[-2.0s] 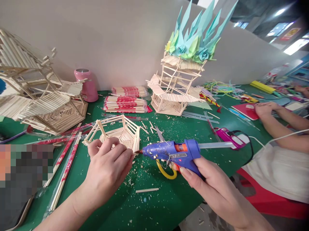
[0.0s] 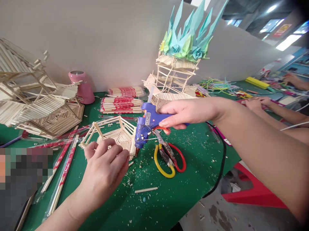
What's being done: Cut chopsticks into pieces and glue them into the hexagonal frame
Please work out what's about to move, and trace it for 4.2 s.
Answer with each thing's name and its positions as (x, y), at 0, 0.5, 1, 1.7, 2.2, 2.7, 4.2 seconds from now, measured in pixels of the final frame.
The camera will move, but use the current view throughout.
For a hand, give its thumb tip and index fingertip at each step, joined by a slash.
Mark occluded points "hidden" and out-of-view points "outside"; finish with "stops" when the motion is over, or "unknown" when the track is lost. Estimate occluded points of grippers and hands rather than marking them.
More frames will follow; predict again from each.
blue hot glue gun: (150, 122) (183, 171) (160, 190) (158, 193) (162, 189) (165, 173) (199, 154)
left hand: (125, 155)/(126, 160) (121, 155)/(125, 152) (122, 157)/(124, 157) (123, 157)/(125, 159) (122, 156)/(125, 158) (122, 157)/(125, 158) (115, 179)/(121, 171)
right hand: (159, 126)/(169, 132) (183, 186)/(177, 178) (163, 203)/(164, 185) (164, 203)/(163, 188) (163, 201)/(165, 186) (168, 189)/(163, 183) (195, 164)/(194, 163)

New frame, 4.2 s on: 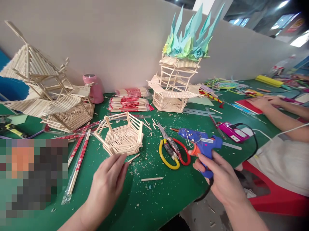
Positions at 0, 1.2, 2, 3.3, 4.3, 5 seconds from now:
blue hot glue gun: (201, 143) (191, 133) stops
short cut chopstick piece: hidden (131, 149) (125, 150) (138, 138) stops
left hand: (124, 163)/(129, 157) (136, 158)/(140, 154) (112, 156)/(112, 153) (136, 144)/(138, 141) (137, 142)/(139, 145) (137, 143)/(140, 145)
right hand: (197, 152)/(197, 153) (192, 138)/(193, 141) (141, 152)/(139, 142) (143, 144)/(137, 136) stops

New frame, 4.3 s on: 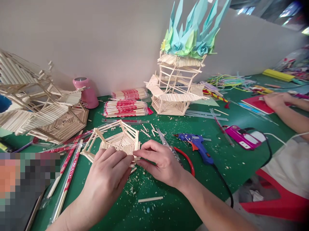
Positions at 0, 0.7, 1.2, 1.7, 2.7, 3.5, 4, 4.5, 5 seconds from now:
short cut chopstick piece: (133, 156) (133, 156) (133, 157) (133, 158) (135, 156) (136, 156) (135, 157) (134, 157) (94, 175)
left hand: (130, 162)/(134, 163) (130, 163)/(134, 163) (127, 163)/(132, 167) (128, 163)/(132, 168) (130, 164)/(135, 163) (132, 162)/(135, 165) (133, 162)/(135, 165) (132, 164)/(136, 164) (100, 169)/(106, 161)
right hand: (138, 161)/(131, 155) (138, 162)/(131, 153) (139, 164)/(131, 154) (138, 162)/(132, 160) (137, 164)/(136, 155) (140, 162)/(135, 156) (140, 164)/(134, 157) (138, 163)/(133, 156) (142, 164)/(135, 144)

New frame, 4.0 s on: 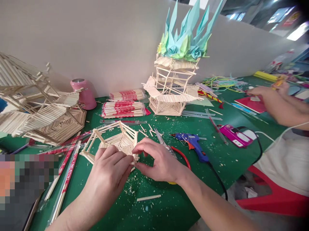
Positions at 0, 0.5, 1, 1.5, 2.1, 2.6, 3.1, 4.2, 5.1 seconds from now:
short cut chopstick piece: (133, 156) (133, 156) (94, 174) outside outside hidden hidden (124, 204) (121, 200)
left hand: (131, 161)/(133, 164) (130, 163)/(134, 163) (99, 169)/(105, 160) (68, 222)/outside outside unknown
right hand: (138, 163)/(133, 156) (136, 162)/(132, 156) (140, 163)/(133, 144) (157, 176)/(151, 178) (133, 226)/outside outside (202, 168)/(196, 166) (134, 184)/(134, 192) (159, 159)/(162, 173)

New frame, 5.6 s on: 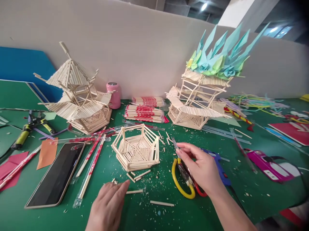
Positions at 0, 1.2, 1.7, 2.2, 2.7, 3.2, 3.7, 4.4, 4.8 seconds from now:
clear and red chopstick wrapper: (91, 169) hidden (143, 216) (132, 225) (132, 228) (99, 201) (51, 215) stops
wooden chopstick: hidden hidden (150, 207) (146, 203) (151, 213) (216, 187) (155, 203) (160, 202) (150, 185)
wooden chopstick: hidden hidden (149, 206) (145, 202) (149, 212) (217, 193) (154, 200) (120, 190) (115, 201)
right hand: (180, 149)/(176, 147) (161, 209)/(150, 199) (151, 202)/(138, 208) (136, 218)/(131, 196) (173, 193)/(158, 197) (250, 170)/(249, 186) (197, 183)/(185, 182) (194, 180)/(186, 183) (188, 174)/(181, 177)

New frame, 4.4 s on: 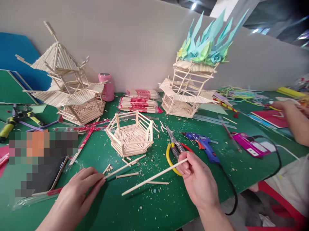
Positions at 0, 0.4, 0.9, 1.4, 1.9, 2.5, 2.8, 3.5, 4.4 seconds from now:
wooden chopstick: (154, 177) (145, 164) (141, 157) (137, 158) (136, 162) (125, 156) (123, 155) (119, 137) (111, 128)
wooden chopstick: (116, 171) (111, 180) stops
left hand: (107, 181)/(107, 184) (121, 182)/(123, 169) (116, 168)/(119, 168) (113, 168)/(114, 159) (116, 170)/(116, 167) (115, 161)/(116, 155) (112, 160)/(116, 157) (108, 144)/(114, 140) (117, 127)/(118, 129)
right hand: (186, 153)/(179, 158) (180, 148)/(174, 154) (173, 150)/(168, 145) (168, 151)/(165, 152) (165, 153)/(162, 155) (153, 146)/(150, 142) (149, 147)/(146, 147) (147, 134)/(145, 137) (149, 125)/(145, 130)

